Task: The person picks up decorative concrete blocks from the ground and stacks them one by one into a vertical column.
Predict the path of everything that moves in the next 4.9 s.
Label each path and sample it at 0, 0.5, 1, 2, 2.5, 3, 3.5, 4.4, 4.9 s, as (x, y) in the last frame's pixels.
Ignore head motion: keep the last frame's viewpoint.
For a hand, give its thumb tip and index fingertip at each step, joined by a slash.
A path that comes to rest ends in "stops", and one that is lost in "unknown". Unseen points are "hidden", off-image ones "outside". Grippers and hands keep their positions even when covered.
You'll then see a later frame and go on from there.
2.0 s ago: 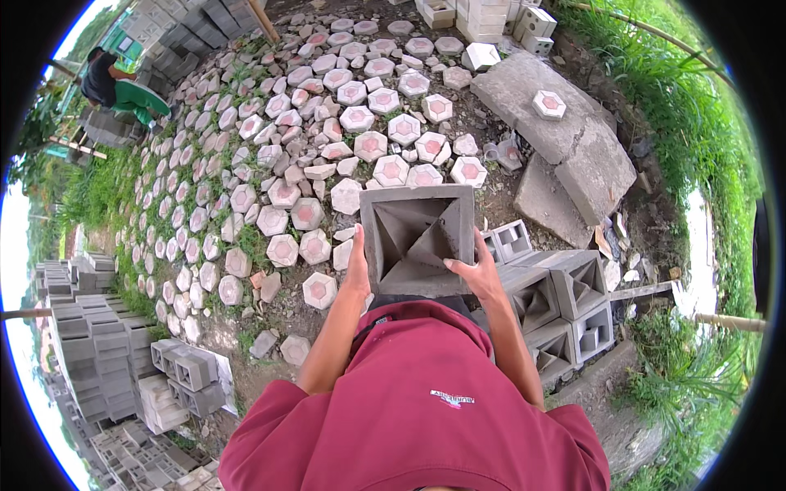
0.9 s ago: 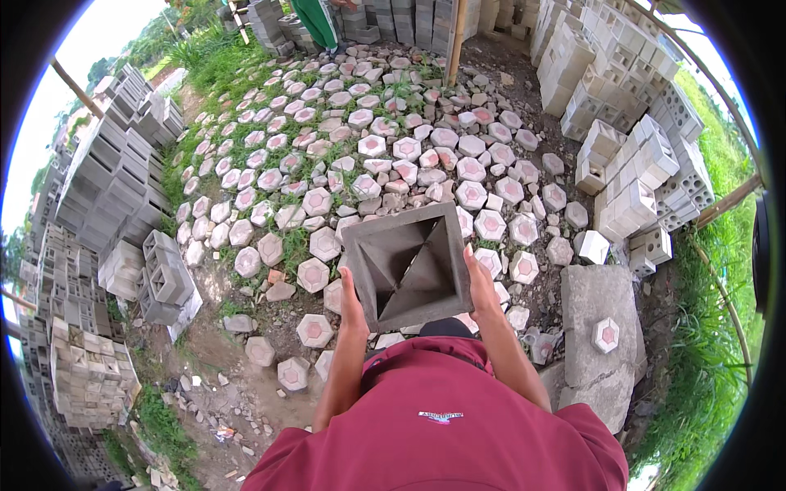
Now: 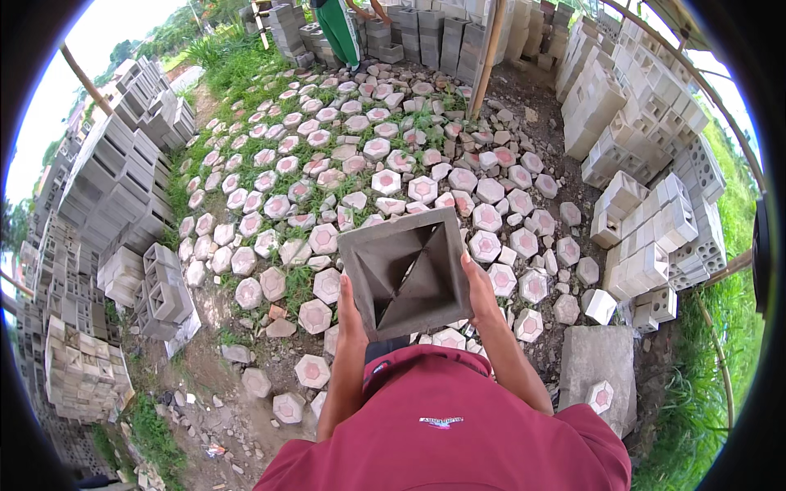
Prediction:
gray square concrete block with triangular pattern: (405, 273) (379, 203) (376, 154) (390, 78) (374, 60) (365, 47) (359, 37) (349, 22) (328, 16)
left hand: (337, 279)/(350, 272) (317, 201)/(337, 204) (321, 155)/(332, 167) (371, 75)/(366, 83) (356, 66)/(354, 71) (349, 51)/(346, 57) (344, 42)/(343, 46) (337, 24)/(337, 27) (318, 13)/(319, 17)
right hand: (466, 255)/(449, 258) (438, 187)/(427, 195) (424, 135)/(415, 148) (423, 67)/(418, 81) (397, 47)/(398, 63) (382, 36)/(384, 49) (372, 31)/(373, 39) (360, 17)/(362, 24) (339, 16)/(340, 21)

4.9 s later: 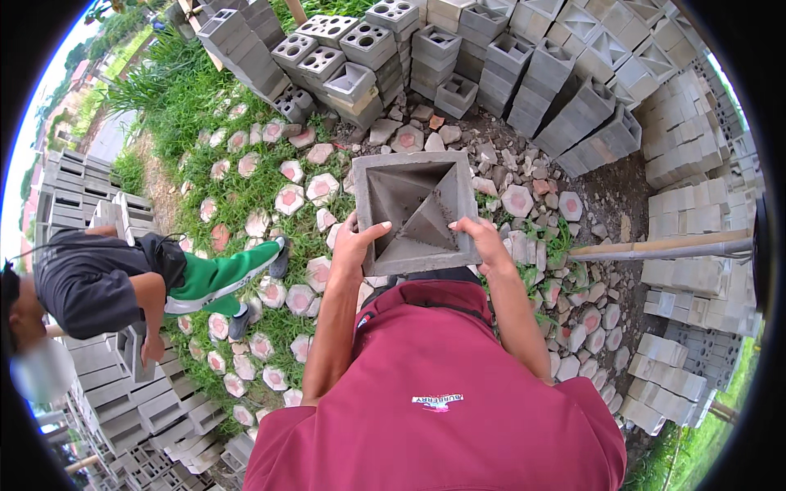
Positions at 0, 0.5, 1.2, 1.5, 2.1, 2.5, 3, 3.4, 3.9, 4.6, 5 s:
gray square concrete block with triangular pattern: (415, 212) (391, 123) (407, 93) (411, 91) (435, 40) (441, 34) (440, 31) stops
left hand: (386, 225)/(380, 209) (363, 133)/(364, 125) (385, 93)/(382, 91) (392, 89)/(390, 91) (417, 35)/(417, 32) (423, 27)/(422, 25) (426, 24)/(424, 20) (414, 46)/(416, 40) (416, 62)/(423, 56) (424, 123)/(439, 120) (433, 190)/(453, 196)
right hand: (457, 223)/(451, 219) (421, 136)/(423, 138) (423, 114)/(421, 119) (424, 106)/(426, 112) (445, 56)/(448, 62) (450, 48)/(452, 55) (448, 46)/(451, 53) (448, 45)/(456, 54) (436, 73)/(441, 79) (424, 173)/(434, 183) (389, 237)/(394, 251)

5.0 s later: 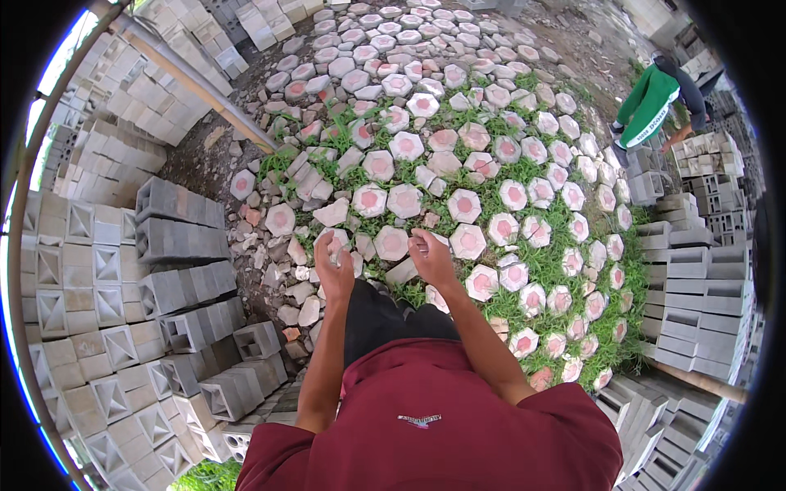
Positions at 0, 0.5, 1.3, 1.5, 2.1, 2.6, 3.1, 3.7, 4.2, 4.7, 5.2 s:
left hand: (345, 253)/(334, 235) (408, 146)/(403, 130) (416, 62)/(410, 57) (423, 32)/(418, 28) outside outside outside outside outside outside outside
right hand: (411, 244)/(415, 232) (468, 139)/(473, 133) (469, 57)/(471, 56) (472, 33)/(473, 32) outside outside outside outside outside outside outside

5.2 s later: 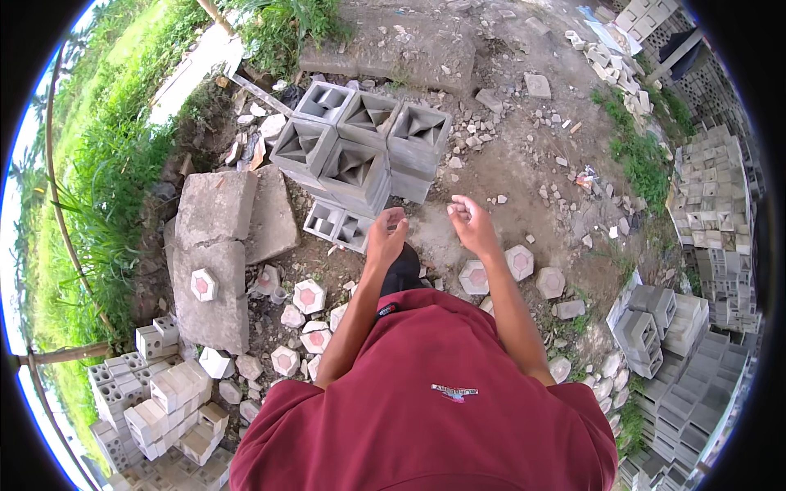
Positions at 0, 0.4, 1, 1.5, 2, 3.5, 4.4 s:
gray square concrete block with triangular pattern: (419, 129) (419, 129) (418, 137) (421, 151) (438, 145) (404, 312) (381, 454)
left hand: (404, 220)/(400, 209) (420, 142)/(416, 138) (404, 146)/(392, 154) (420, 156)/(416, 168) (443, 156)/(438, 173) (444, 312)/(442, 324) (415, 461)/(418, 461)
right hand: (450, 209)/(455, 197) (449, 126)/(451, 120) (423, 117)/(422, 94) (425, 132)/(425, 124) (443, 124)/(440, 124) (373, 292)/(364, 287) (346, 466)/(349, 447)

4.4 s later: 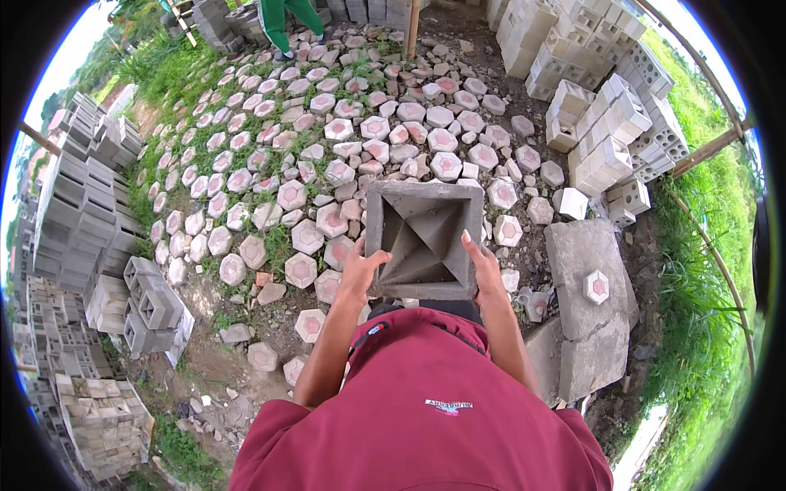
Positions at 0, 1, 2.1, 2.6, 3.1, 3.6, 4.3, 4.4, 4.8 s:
gray square concrete block with triangular pattern: (424, 239) (400, 88) (334, 24) (315, 4) outside outside outside outside outside
left hand: (388, 253)/(379, 237) (381, 101)/(370, 107) (315, 25)/(314, 31) (301, 9)/(299, 11) outside/(295, 1) outside outside outside outside
right hand: (467, 235)/(460, 239) (423, 74)/(422, 84) (352, 21)/(355, 25) (331, 0)/(332, 2) outside outside outside outside outside

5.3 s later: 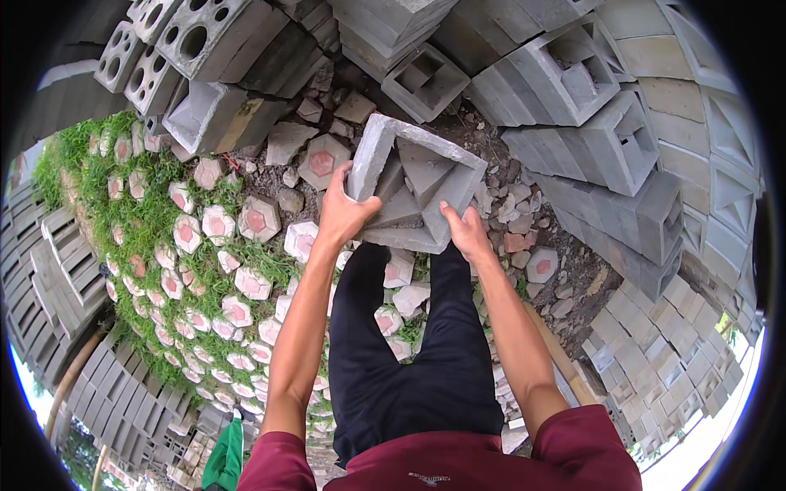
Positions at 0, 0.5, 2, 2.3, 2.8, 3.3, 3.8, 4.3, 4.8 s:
gray square concrete block with triangular pattern: (414, 184) (432, 102) (436, 74) stops
left hand: (373, 199)/(351, 167) (401, 117)/(382, 128) (404, 120)/(405, 124) (375, 101)/(385, 105) (383, 83)/(399, 81) (399, 91)/(410, 90) (383, 170)/(388, 166) (308, 322)/(307, 314) (303, 408)/(302, 399)
right hand: (443, 205)/(440, 208) (454, 129)/(455, 140) (446, 93)/(454, 99) (447, 96)/(452, 96) (450, 97)/(455, 94) (452, 92)/(456, 93) (425, 150)/(425, 148) (338, 266)/(336, 253) (269, 381)/(264, 370)

